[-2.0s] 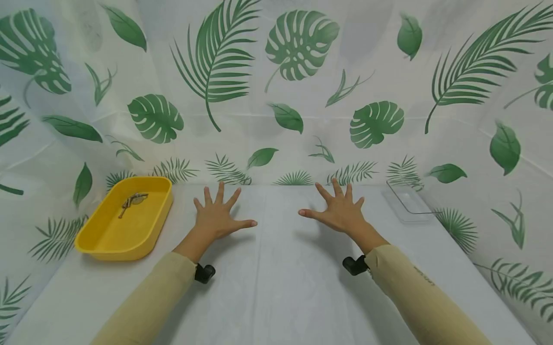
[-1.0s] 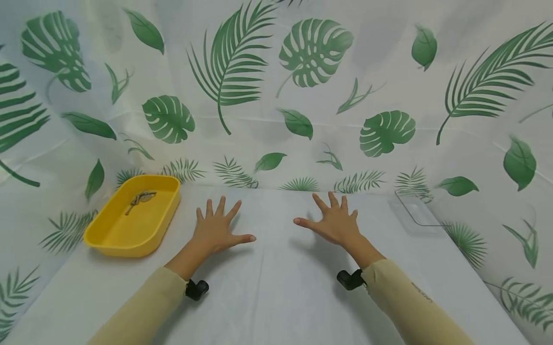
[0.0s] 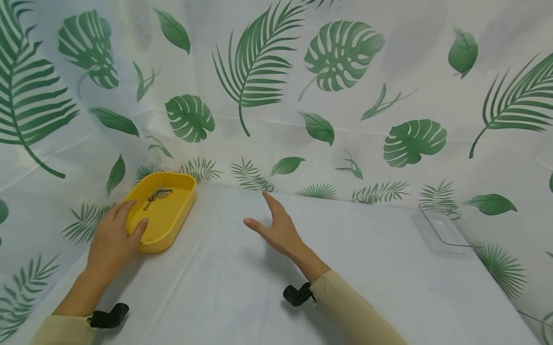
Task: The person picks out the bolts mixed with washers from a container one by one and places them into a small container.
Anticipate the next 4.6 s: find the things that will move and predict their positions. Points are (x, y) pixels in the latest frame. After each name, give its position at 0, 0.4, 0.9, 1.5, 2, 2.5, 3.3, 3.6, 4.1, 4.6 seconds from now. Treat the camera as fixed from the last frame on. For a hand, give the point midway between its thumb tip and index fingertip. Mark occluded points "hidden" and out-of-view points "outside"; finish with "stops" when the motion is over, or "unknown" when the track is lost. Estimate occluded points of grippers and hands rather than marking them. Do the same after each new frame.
yellow plastic tray: (157, 211) (153, 211) (154, 213) (166, 216) (184, 219) (209, 224) (253, 219) (270, 221) (292, 223) (306, 225)
left hand: (154, 210) (128, 211) (129, 219) (147, 224) (168, 226) (196, 229) (239, 222) (256, 224) (274, 217) (285, 219)
right hand: (265, 205) (235, 205) (203, 216) (198, 220) (217, 224) (243, 229) (289, 229) (306, 229) (329, 232) (342, 234)

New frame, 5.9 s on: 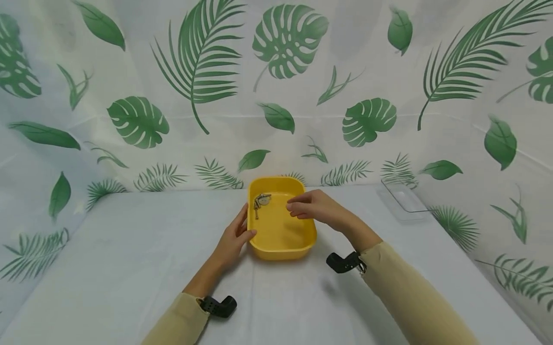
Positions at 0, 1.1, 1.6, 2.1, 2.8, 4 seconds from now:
small metal bolt: (257, 215) (257, 215) hidden hidden (254, 212) (285, 207)
right hand: (297, 205) (270, 203) (267, 205) (262, 210) (263, 209) (295, 201)

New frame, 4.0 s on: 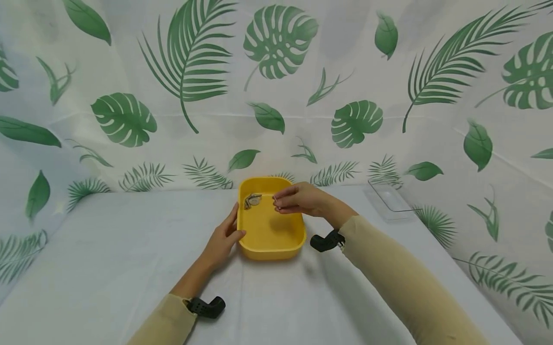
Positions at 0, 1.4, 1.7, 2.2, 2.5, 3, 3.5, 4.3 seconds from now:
small clear plastic container: (390, 200) (390, 200) (390, 200) (390, 200) (390, 200) (390, 200) (382, 204) (370, 206)
small metal bolt: (276, 205) (370, 186) (381, 184) (381, 192) (379, 195) (375, 196) (367, 199) (355, 198)
right hand: (285, 200) (377, 182) (386, 182) (385, 190) (384, 193) (381, 194) (375, 196) (361, 194)

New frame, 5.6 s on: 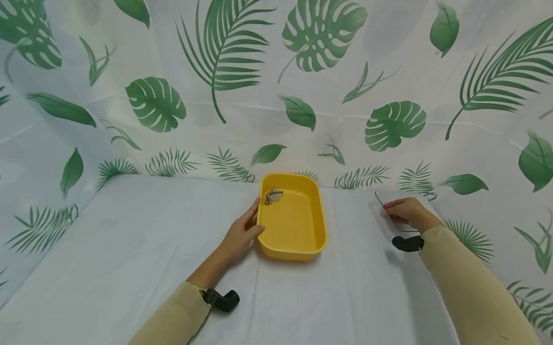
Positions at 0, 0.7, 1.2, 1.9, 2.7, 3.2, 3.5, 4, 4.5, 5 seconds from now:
right hand: (393, 211) (392, 209) (391, 194) (343, 180) (307, 187) (295, 187) (288, 190) (281, 192) (279, 196) (277, 200)

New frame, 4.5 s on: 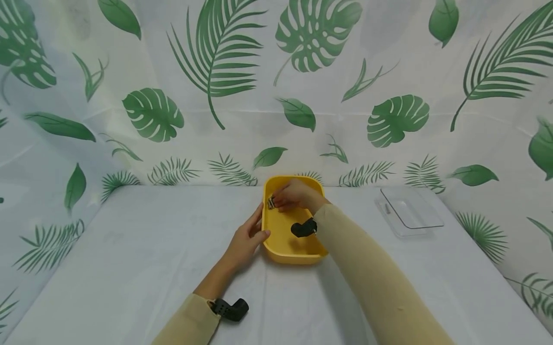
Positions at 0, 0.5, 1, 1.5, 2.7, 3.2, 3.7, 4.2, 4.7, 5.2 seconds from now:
small metal bolt: (271, 201) (270, 202) (269, 200) (273, 197) (306, 191) (338, 183) (373, 187) (393, 193) (399, 197) (395, 201)
right hand: (282, 198) (280, 203) (279, 202) (282, 199) (314, 192) (347, 185) (381, 189) (401, 194) (406, 199) (403, 203)

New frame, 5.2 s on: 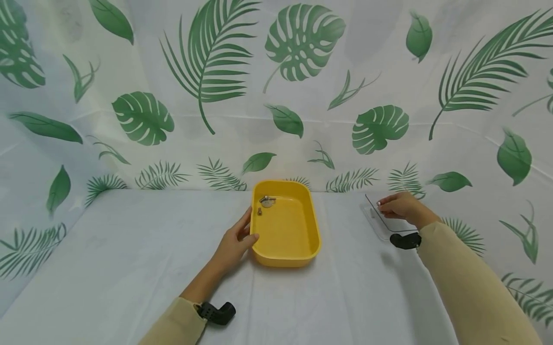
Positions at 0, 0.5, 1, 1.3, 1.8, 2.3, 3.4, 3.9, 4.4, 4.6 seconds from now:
right hand: (387, 206) (386, 213) (386, 212) (386, 211) (386, 211) (384, 195) (322, 189) (294, 196) (277, 198) (273, 201)

